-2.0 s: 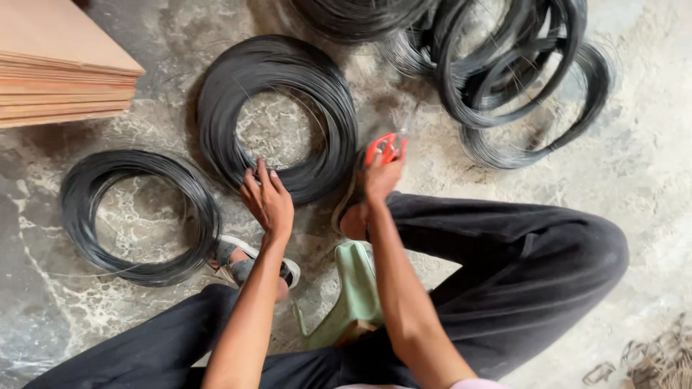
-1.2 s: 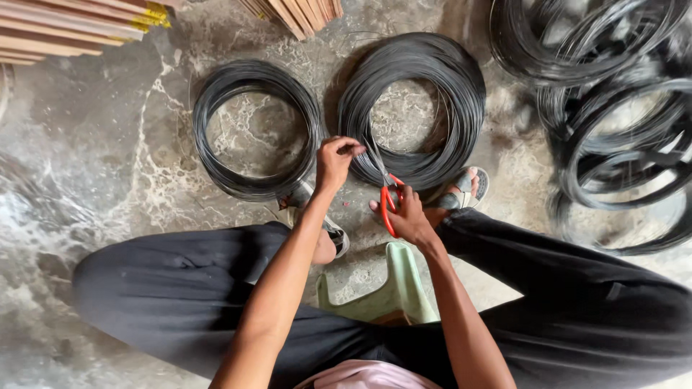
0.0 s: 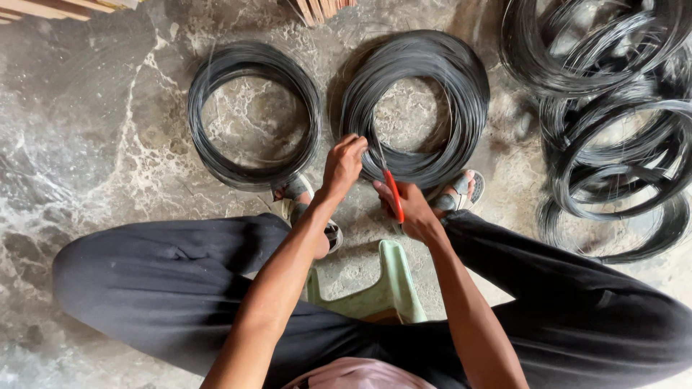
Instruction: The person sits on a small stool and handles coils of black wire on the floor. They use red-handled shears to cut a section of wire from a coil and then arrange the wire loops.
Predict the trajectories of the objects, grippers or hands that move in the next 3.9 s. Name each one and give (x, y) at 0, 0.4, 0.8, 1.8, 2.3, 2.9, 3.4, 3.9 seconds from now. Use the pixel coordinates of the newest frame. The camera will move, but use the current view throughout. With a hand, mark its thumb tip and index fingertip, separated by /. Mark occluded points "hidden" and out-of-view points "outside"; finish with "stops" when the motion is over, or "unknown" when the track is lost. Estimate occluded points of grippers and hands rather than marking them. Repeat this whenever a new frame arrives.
red-handled shears: (390, 183) (453, 176) (498, 186) (499, 173) stops
small thin coil of black wire: (254, 116) (254, 116) (254, 116) (256, 120) (248, 118) (212, 124) (255, 166) (266, 169)
left hand: (364, 150)/(365, 157) (332, 141)/(329, 141) (264, 160)/(276, 165) (313, 133)/(298, 127) (307, 127)/(301, 139) (238, 134)/(232, 132) (286, 175)/(281, 168) (224, 211)/(220, 183)
right hand: (374, 190)/(380, 205) (440, 167)/(444, 179) (487, 177)/(509, 201) (312, 153)/(319, 165) (300, 142)/(310, 158) (263, 147)/(271, 148) (259, 214)/(274, 212) (254, 208)/(269, 201)

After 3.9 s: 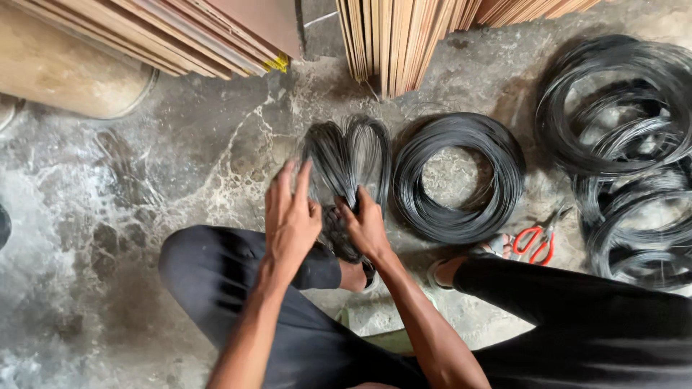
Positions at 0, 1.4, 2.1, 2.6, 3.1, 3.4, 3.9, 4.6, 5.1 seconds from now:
small thin coil of black wire: (346, 175) (318, 167) (329, 168) (325, 158) (321, 163) (329, 161) (332, 169) stops
left hand: (316, 192)/(321, 168) (284, 166)/(287, 160) (315, 156)/(320, 150) (355, 153)/(359, 143) (286, 179)/(293, 173) (282, 181)/(284, 176) (268, 174)/(286, 156) (384, 189)/(370, 186) (379, 190)/(369, 180)
right hand: (334, 199)/(343, 200) (272, 211)/(287, 210) (344, 203)/(347, 213) (326, 203)/(311, 210) (368, 194)/(362, 192) (366, 184)/(366, 186) (364, 193)/(369, 193) (371, 227)/(376, 219) (403, 201)/(404, 191)

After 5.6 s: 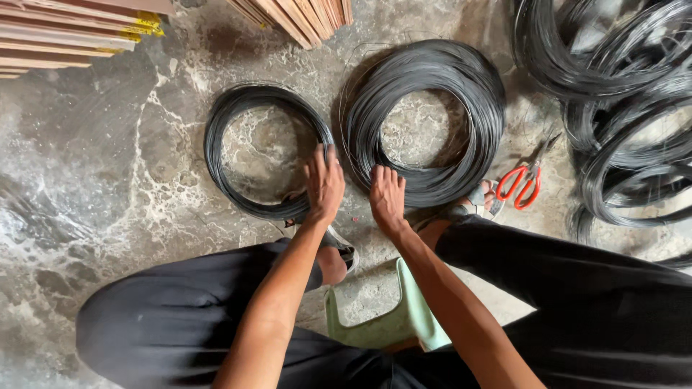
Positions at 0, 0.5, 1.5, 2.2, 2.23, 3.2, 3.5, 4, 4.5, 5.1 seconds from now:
left hand: (337, 161)/(332, 145) (377, 191)/(385, 182) (382, 218)/(395, 209) (363, 192)/(366, 189) (363, 192)/(366, 189) (357, 165)/(360, 161) (371, 154)/(376, 148) (363, 168)/(365, 165) (351, 128)/(356, 123) (414, 191)/(429, 183)
right hand: (374, 182)/(376, 177) (424, 198)/(429, 196) (489, 173)/(497, 166) (525, 160)/(524, 152) (524, 159)/(523, 151) (382, 189)/(378, 183) (376, 208)/(376, 212) (387, 189)/(380, 170) (404, 210)/(403, 206) (428, 195)/(424, 197)

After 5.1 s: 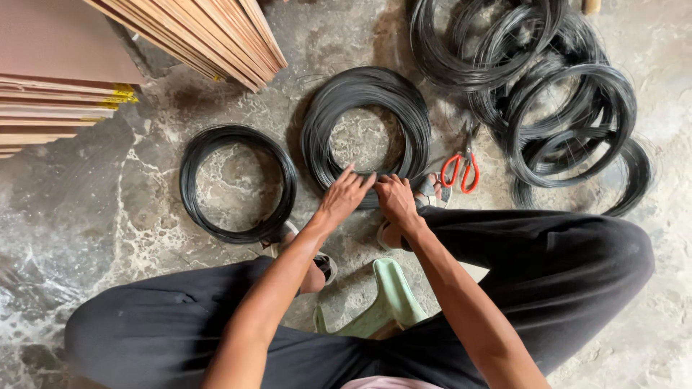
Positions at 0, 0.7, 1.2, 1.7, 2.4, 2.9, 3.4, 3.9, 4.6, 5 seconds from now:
red-handled shears: (464, 161) (464, 161) (467, 160) (442, 213) (397, 203) (394, 205) (391, 211) (387, 212) (393, 214) (390, 217)
left hand: (363, 186)/(374, 176) (377, 192)/(391, 186) (387, 194)/(397, 185) (379, 185)/(387, 178) (366, 188)/(371, 186) (368, 188)/(372, 182) (367, 194)/(370, 187) (364, 196)/(367, 190) stops
right hand: (377, 188)/(375, 192) (443, 185)/(449, 182) (446, 176)/(467, 179) (425, 205)/(420, 225) (377, 217)/(386, 232) (378, 225)/(384, 236) (376, 227)/(381, 242) (376, 222)/(376, 230) (386, 203)/(379, 226) (370, 218)/(377, 233)

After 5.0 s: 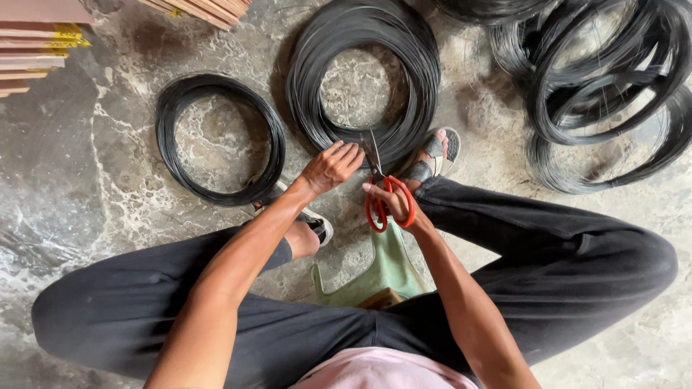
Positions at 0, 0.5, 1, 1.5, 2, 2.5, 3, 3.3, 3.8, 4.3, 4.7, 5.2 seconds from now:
red-handled shears: (383, 187) (383, 186) (406, 164) (476, 131) (470, 132) stops
single strand of black wire: hidden hidden hidden (396, 170) (331, 194) (338, 161) (471, 30) (481, 21) (384, 121) (284, 153) (305, 155) (264, 146)
left hand: (356, 161)/(359, 154) (360, 155)/(363, 149) (365, 144)/(370, 135) (388, 172)/(396, 163) (355, 245)/(361, 234) (328, 264)/(327, 258) (269, 206)/(266, 201) (225, 184)/(213, 181) (277, 170)/(289, 151) (185, 172)/(205, 160) (214, 182)/(183, 171) (261, 171)/(264, 151)
right hand: (362, 185)/(369, 201) (364, 183)/(377, 206) (390, 178)/(395, 172) (463, 132)/(491, 138) (327, 163)/(312, 161) (362, 54)/(351, 59) outside (489, 29)/(477, 25) (390, 117)/(382, 117) (365, 140)/(368, 135) (309, 154)/(303, 148) (260, 147)/(263, 139)

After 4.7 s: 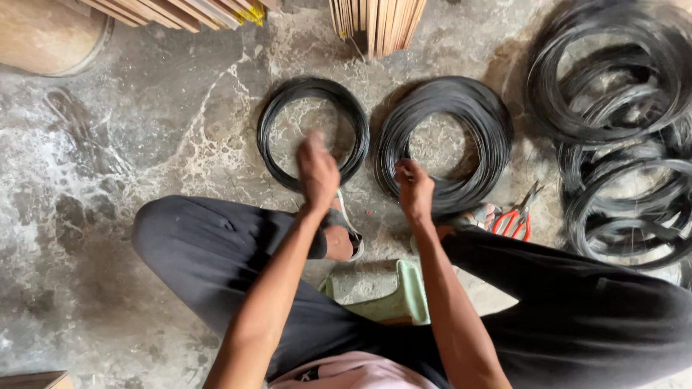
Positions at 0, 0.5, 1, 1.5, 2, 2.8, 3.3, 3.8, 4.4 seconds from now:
single strand of black wire: (398, 165) (366, 145) (364, 158) (352, 164) (349, 175) (362, 169) (372, 158) (360, 148) (352, 139)
left hand: (323, 151)/(310, 131) (350, 164)/(361, 150) (334, 156)/(340, 150) (339, 160)/(341, 153) (338, 172)/(341, 169) (344, 157)/(346, 157) (347, 151)/(345, 153) (349, 150)/(349, 150) (342, 149)/(341, 146)
right hand: (402, 165)/(399, 159) (365, 144)/(370, 139) (367, 158)/(365, 161) (345, 160)/(351, 158) (351, 175)/(349, 161) (365, 165)/(362, 164) (380, 155)/(378, 157) (361, 151)/(360, 156) (349, 142)/(349, 145)

